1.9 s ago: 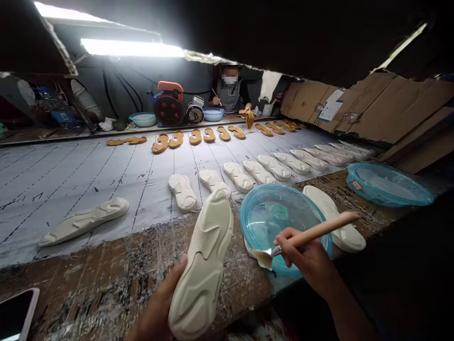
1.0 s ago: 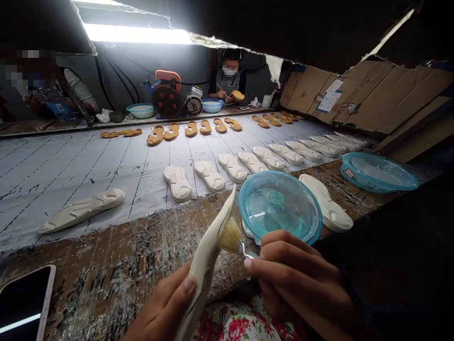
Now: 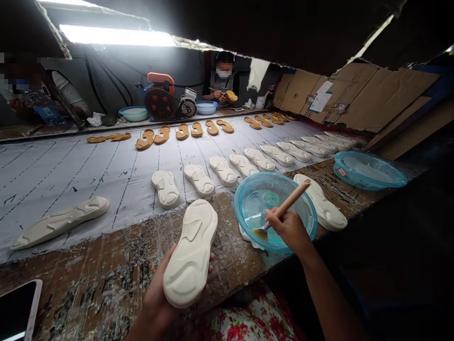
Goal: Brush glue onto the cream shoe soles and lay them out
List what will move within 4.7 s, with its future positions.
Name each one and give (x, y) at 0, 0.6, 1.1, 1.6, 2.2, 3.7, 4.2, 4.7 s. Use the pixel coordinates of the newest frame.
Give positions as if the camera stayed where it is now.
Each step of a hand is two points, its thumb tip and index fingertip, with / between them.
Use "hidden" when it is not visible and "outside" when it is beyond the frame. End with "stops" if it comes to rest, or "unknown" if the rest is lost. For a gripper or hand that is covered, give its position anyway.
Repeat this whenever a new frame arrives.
wooden-handled glue brush: (282, 208) (281, 289) (268, 313) (287, 315) (280, 214) outside outside (257, 340)
cream shoe sole: (191, 252) (191, 260) (186, 258) (180, 262) (178, 274) (172, 282) (156, 274) (162, 281)
left hand: (184, 246)/(205, 244) (183, 261)/(202, 266) (186, 259)/(197, 251) (177, 247)/(200, 242) (172, 253)/(192, 239) (180, 256)/(201, 255) (149, 243)/(182, 228) (165, 240)/(198, 234)
right hand: (268, 211)/(270, 223) (225, 279)/(214, 282) (221, 303)/(209, 302) (238, 300)/(226, 309) (261, 219)/(268, 228) outside unknown

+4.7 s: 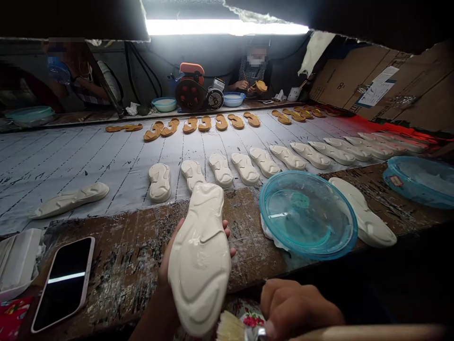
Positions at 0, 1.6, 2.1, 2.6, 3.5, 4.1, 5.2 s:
wooden-handled glue brush: (298, 334) (248, 307) (329, 268) (307, 213) (336, 286) (239, 310) (335, 334)
cream shoe sole: (199, 258) hidden (114, 183) stops
cream shoe sole: (192, 173) (192, 173) (192, 173) (187, 179) (240, 243) (242, 238) (228, 240)
right hand: outside/(262, 335) (251, 318)/(235, 307) (284, 253)/(279, 249) (286, 217)/(293, 230) (292, 253)/(280, 246) (268, 338)/(247, 322) (276, 304)/(268, 314)

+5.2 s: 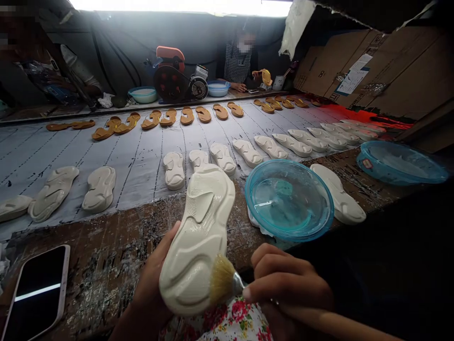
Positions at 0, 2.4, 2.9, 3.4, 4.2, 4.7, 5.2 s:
wooden-handled glue brush: (305, 315) (195, 304) (255, 300) (302, 241) (188, 305) (255, 280) (310, 208)
cream shoe sole: (199, 239) (163, 223) (168, 248) (189, 254) (156, 233) (80, 187) (80, 187)
cream shoe sole: (199, 159) (199, 159) (199, 159) (199, 159) (199, 159) (199, 159) (203, 189)
left hand: (188, 224)/(208, 227) (148, 211)/(179, 200) (186, 207)/(202, 196) (191, 226)/(208, 233) (150, 211)/(177, 203) (122, 182)/(131, 180) unknown
right hand: (253, 294)/(244, 306) (192, 338)/(188, 319) (246, 304)/(229, 303) (250, 213)/(244, 199) (200, 325)/(185, 308) (246, 273)/(235, 267) (279, 207)/(284, 216)

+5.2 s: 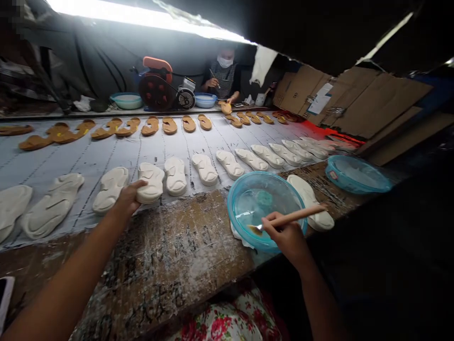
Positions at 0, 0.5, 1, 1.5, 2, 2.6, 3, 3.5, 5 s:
wooden-handled glue brush: (287, 219) (287, 222) (293, 277) (302, 284) (292, 233) (297, 263) (282, 300) (248, 321) (291, 277)
cream shoe sole: (171, 212) (189, 242) (193, 266) (190, 274) (190, 249) (202, 238) (198, 253) (190, 243) (193, 268)
right hand: (261, 218)/(265, 227) (259, 225)/(259, 236) (253, 244)/(242, 240) (259, 254)/(248, 258) (252, 236)/(247, 247) (249, 252)/(244, 257) (227, 284)/(214, 286) (219, 315)/(205, 314) (247, 251)/(236, 247)

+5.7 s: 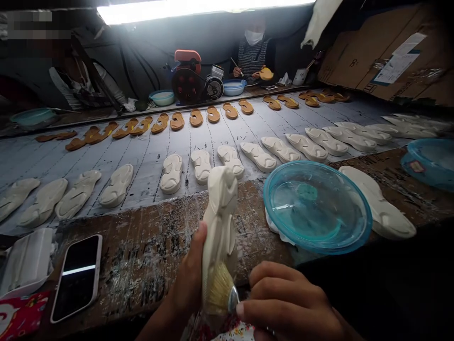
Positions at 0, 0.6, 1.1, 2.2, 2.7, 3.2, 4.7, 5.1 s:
wooden-handled glue brush: (248, 313) (272, 303) (347, 292) (232, 304) (339, 276) (312, 211) (409, 299) (347, 275)
cream shoe sole: (224, 245) (204, 245) hidden (179, 228) (120, 182) stops
cream shoe sole: (201, 165) (201, 165) (201, 165) (201, 165) (201, 165) (194, 160) (239, 251) (234, 232)
right hand: (254, 338)/(236, 318) (274, 312)/(261, 312) (301, 270)/(284, 258) (235, 316)/(220, 309) (275, 248)/(274, 255) (290, 214)/(299, 224) (327, 251)/(319, 256) (280, 256)/(271, 259)

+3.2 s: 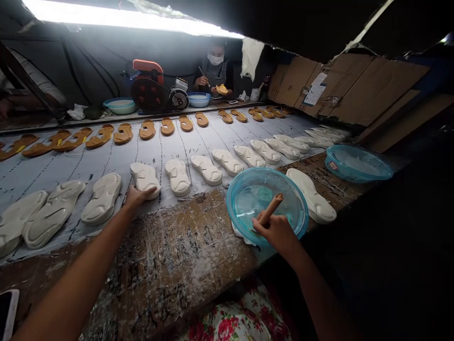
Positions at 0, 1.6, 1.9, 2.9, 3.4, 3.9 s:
wooden-handled glue brush: (268, 212) (314, 281) (287, 268) (283, 304) (267, 312) (290, 314)
cream shoe sole: (145, 179) (194, 270) (187, 252) (194, 254) (185, 248) (173, 257)
left hand: (150, 181)/(152, 179) outside/(177, 284) (173, 270)/(195, 247) (184, 252)/(196, 267) (182, 251)/(197, 244) (171, 240)/(194, 234)
right hand: (251, 218)/(259, 226) (268, 252)/(256, 260) (236, 265)/(230, 268) (224, 299)/(212, 305) (226, 304)/(212, 303) (236, 297)/(228, 306)

